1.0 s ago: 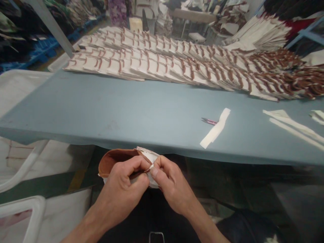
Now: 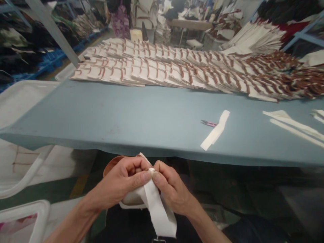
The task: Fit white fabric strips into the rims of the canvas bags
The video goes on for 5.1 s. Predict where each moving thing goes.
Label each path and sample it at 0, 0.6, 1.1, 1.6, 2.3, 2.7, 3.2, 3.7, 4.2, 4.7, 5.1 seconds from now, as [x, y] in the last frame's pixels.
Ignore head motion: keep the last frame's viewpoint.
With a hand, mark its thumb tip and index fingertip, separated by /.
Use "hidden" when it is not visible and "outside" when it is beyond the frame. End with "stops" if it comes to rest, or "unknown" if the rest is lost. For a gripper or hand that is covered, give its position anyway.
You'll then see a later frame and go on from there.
cream canvas bag with brown lining: [131, 182] [141, 189] [150, 192] [152, 178] [160, 186] [157, 190] [140, 197] [136, 204] [144, 211] [171, 211] [165, 203]
white fabric strip: [159, 209] [151, 227] [150, 222] [155, 205] [164, 211] [156, 218] outside outside [152, 242] [166, 233] [137, 227]
left hand: [153, 173]/[147, 182] [143, 187]/[138, 205] [137, 186]/[139, 199] [135, 187]/[155, 178] [139, 182]/[147, 185] [148, 184]/[142, 189] [141, 213]/[123, 217] [138, 232]/[124, 231] [135, 214]/[130, 205] [152, 188]/[137, 205] [130, 192]/[112, 209]
right hand: [151, 172]/[158, 182] [121, 211]/[136, 181] [134, 211]/[163, 189] [157, 162]/[162, 181] [163, 181]/[173, 192] [161, 180]/[166, 192] [142, 201]/[153, 211] [136, 231]/[163, 221] [143, 205]/[169, 200] [172, 186]/[184, 197] [194, 155]/[180, 175]

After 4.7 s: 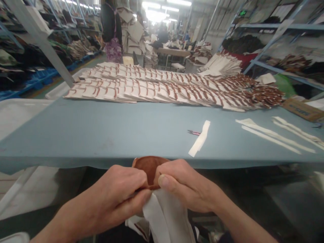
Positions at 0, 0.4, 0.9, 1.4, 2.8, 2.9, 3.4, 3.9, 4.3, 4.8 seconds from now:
cream canvas bag with brown lining: [159, 202] [155, 198] [155, 193] [162, 197] [146, 195] [148, 197] [149, 202] [151, 193] [158, 189] [159, 196]
white fabric strip: [156, 219] [133, 218] [141, 207] [138, 215] hidden hidden hidden hidden hidden hidden
left hand: [145, 189]/[132, 204] [127, 190]/[111, 211] [129, 164]/[130, 184] [149, 175]/[152, 182] [147, 185]/[140, 200] [148, 183]/[141, 198] [159, 157]/[142, 181] [160, 158]/[141, 171] [163, 166]/[145, 177] [154, 174]/[146, 184]
right hand: [157, 177]/[170, 192] [174, 157]/[168, 177] [168, 172]/[176, 178] [166, 178]/[169, 182] [148, 192]/[157, 188] [149, 190]/[157, 187] [155, 171]/[167, 172] [157, 166]/[167, 167] [157, 171]/[166, 171] [152, 173]/[160, 172]

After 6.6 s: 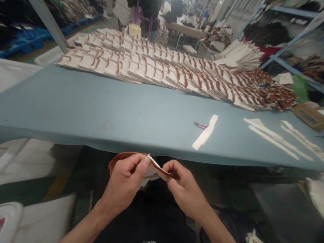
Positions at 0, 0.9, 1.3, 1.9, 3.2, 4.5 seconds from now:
cream canvas bag with brown lining: [144, 170] [150, 175] [150, 181] [153, 159] [152, 137] [157, 146]
white fabric strip: hidden hidden hidden hidden [163, 140] [154, 160]
white fabric strip: hidden hidden hidden [118, 188] [121, 172] hidden
left hand: [152, 159]/[154, 173] [158, 165]/[151, 177] [160, 162]/[156, 178] [156, 128]/[157, 144] [147, 106]/[165, 106] unknown
right hand: [169, 179]/[164, 176] [156, 173]/[165, 179] [155, 166]/[164, 175] [189, 139]/[185, 139] [164, 144]/[164, 141] [146, 154]/[159, 171]

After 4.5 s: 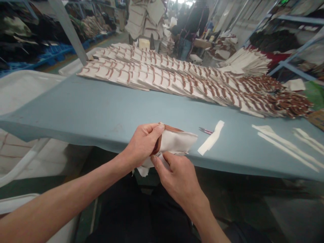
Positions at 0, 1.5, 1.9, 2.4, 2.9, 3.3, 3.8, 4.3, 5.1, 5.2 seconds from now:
cream canvas bag with brown lining: [165, 147] [152, 173] [150, 173] [149, 173] [148, 169] [150, 172] [148, 171] [149, 172] [157, 190] [159, 194]
white fabric strip: [161, 161] [170, 167] [169, 173] [169, 171] [170, 171] [168, 173] [167, 174] [165, 172] [170, 197] [175, 199]
right hand: [154, 155]/[166, 171] [168, 165]/[165, 175] [165, 170]/[166, 179] [166, 167]/[168, 176] [166, 166]/[168, 173] [166, 165]/[167, 170] [166, 165]/[167, 173] [164, 165]/[164, 171] [158, 167]/[162, 174] [162, 167]/[162, 173]

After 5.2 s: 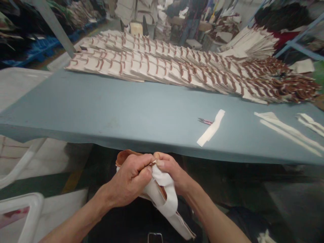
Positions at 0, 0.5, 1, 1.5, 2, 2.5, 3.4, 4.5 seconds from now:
cream canvas bag with brown lining: [153, 190] [151, 191] [157, 187] [157, 181] [157, 186] [153, 183] [150, 146] [152, 160]
white fabric strip: [170, 194] [177, 209] [169, 202] [171, 203] [177, 212] [174, 208] [176, 122] [182, 152]
left hand: [151, 167]/[150, 180] [154, 172]/[150, 186] [149, 164]/[153, 172] [157, 169]/[164, 172] [153, 170]/[157, 173] [163, 172]/[146, 181] [150, 96]/[143, 121] [161, 132]/[142, 142]
right hand: [155, 163]/[158, 168] [165, 168]/[156, 160] [164, 162]/[164, 171] [162, 170]/[167, 172] [165, 171]/[171, 177] [163, 172]/[170, 180] [208, 118]/[199, 123] [168, 108]/[154, 112]

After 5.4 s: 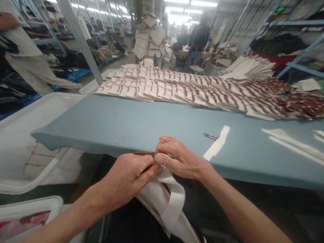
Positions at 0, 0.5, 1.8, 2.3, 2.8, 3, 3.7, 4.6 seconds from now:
cream canvas bag with brown lining: [161, 199] [170, 192] [154, 193] [157, 185] [155, 177] [154, 172] [150, 181] [150, 173]
white fabric strip: [176, 199] [208, 205] [163, 215] hidden hidden hidden hidden hidden
white fabric strip: hidden hidden [128, 187] [141, 193] [150, 194] [151, 188] [157, 178] hidden
left hand: [158, 166]/[156, 176] [148, 154]/[141, 176] [148, 151]/[144, 169] [152, 164]/[135, 174] [143, 180]/[141, 175] [151, 171]/[144, 173] [153, 167]/[146, 173] [149, 168]/[148, 173]
right hand: [152, 157]/[163, 166] [179, 153]/[191, 166] [168, 162]/[182, 176] [178, 154]/[183, 165] [171, 145]/[174, 154] [172, 141]/[171, 145] [156, 175]/[160, 179] unknown

